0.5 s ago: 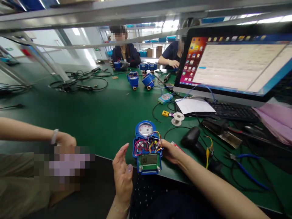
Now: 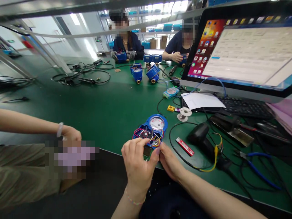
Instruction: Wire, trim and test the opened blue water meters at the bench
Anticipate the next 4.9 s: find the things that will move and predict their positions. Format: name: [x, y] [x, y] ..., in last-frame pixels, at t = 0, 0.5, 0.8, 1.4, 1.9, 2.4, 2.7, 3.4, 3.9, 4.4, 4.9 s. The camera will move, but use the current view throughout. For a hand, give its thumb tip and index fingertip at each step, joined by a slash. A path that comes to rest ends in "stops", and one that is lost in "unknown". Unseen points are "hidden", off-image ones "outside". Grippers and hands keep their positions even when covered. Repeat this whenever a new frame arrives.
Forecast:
opened blue water meter: [151, 135] [154, 138] [149, 141] [150, 140] [153, 142] [155, 142] [156, 147] [161, 145] stops
red lighter: [185, 147] hidden hidden hidden hidden hidden hidden [191, 147] [173, 163] [176, 169] [173, 167]
left hand: [155, 148]/[149, 142] [145, 142]/[146, 142] [148, 142]/[149, 140] [144, 139]/[144, 137] [149, 145]/[150, 144] [154, 152]/[156, 154] [154, 158]/[156, 160] [158, 157]/[159, 157] stops
right hand: [158, 141]/[151, 140] [163, 155]/[158, 152] [148, 136]/[145, 136] [154, 135]/[150, 136] [157, 136]/[152, 139] [158, 149]/[156, 149] [168, 149]/[163, 142] [186, 151]/[186, 152] [169, 162]/[161, 164] [170, 152]/[179, 177] [167, 155]/[179, 176]

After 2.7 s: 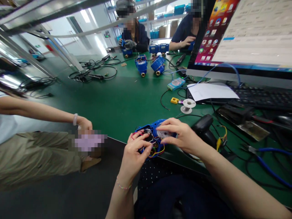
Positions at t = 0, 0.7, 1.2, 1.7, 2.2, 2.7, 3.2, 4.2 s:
opened blue water meter: [153, 135] [158, 134] [158, 136] [158, 136] [158, 134] stops
red lighter: hidden [190, 138] [168, 151] [171, 156] [168, 155] [167, 155] [167, 154] [168, 152]
right hand: [163, 137]/[159, 130] [184, 141]/[185, 143] [164, 149]/[157, 151] [168, 142]/[173, 164] [164, 144]/[173, 162] [163, 145]/[172, 163] [163, 144]/[172, 162] [165, 142]/[173, 159]

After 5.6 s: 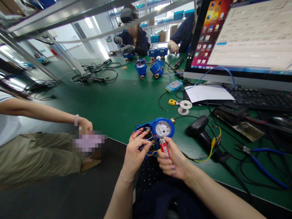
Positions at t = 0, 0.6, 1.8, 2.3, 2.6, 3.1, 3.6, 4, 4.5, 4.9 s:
opened blue water meter: [155, 133] [154, 133] [154, 133] [154, 133] [154, 133] [151, 125] [152, 124] [151, 125] [156, 126] [158, 127]
red lighter: [164, 149] [164, 149] [163, 150] [164, 149] [169, 149] [178, 139] stops
left hand: [150, 143]/[152, 144] [150, 143]/[152, 145] [150, 143]/[151, 144] [151, 143]/[151, 144] [150, 143]/[151, 143] [144, 121]/[144, 122] [121, 112]/[122, 108] [137, 120]/[143, 118] [138, 133]/[145, 124] [134, 129]/[147, 122]
right hand: [163, 138]/[168, 156] [162, 140]/[168, 156] [160, 139]/[166, 158] [161, 140]/[167, 155] [170, 135]/[170, 155] [156, 150]/[157, 134] [147, 139]/[156, 124] [153, 121]/[159, 115] [158, 128]/[163, 117] [161, 136]/[164, 121]

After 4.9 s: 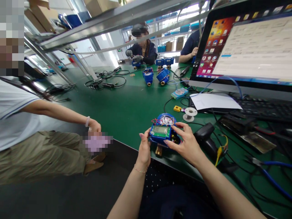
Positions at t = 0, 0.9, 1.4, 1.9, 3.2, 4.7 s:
opened blue water meter: [163, 131] [156, 130] [154, 136] [153, 135] [154, 131] [154, 131]
black test cable with yellow and green clips: [221, 151] [221, 151] [221, 151] [221, 151] [224, 149] [179, 170]
left hand: [141, 132]/[153, 126] [135, 120]/[150, 123] [139, 149]/[138, 133] [158, 150]/[149, 133] [153, 136]/[152, 136] [174, 158]/[177, 154]
right hand: [166, 140]/[169, 126] [158, 145]/[162, 124] [166, 136]/[162, 123] [176, 127]/[174, 124] [197, 153]/[194, 150] [193, 161]/[183, 153]

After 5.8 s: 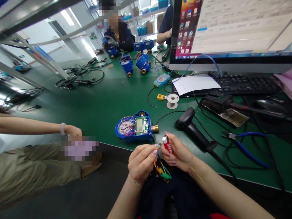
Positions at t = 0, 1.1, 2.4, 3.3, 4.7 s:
red lighter: [167, 146] [167, 147] [173, 134] stops
black test cable with yellow and green clips: [161, 170] [161, 170] [141, 152] [140, 145] [140, 143]
left hand: [157, 153]/[158, 153] [157, 151]/[158, 152] [138, 141]/[138, 141] [138, 142]/[139, 140] [138, 135]/[137, 138]
right hand: [165, 132]/[169, 154] [162, 136]/[169, 155] [171, 137]/[171, 130] stops

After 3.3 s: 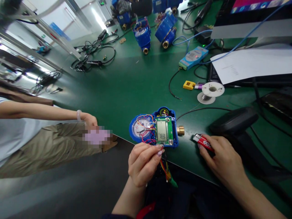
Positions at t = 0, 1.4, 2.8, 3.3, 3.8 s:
black test cable with yellow and green clips: [167, 173] [166, 173] [167, 170] [170, 170] [171, 168]
left hand: [160, 155]/[162, 156] [159, 145]/[159, 152] [157, 146]/[158, 151] [158, 149]/[163, 151] [161, 145]/[164, 144]

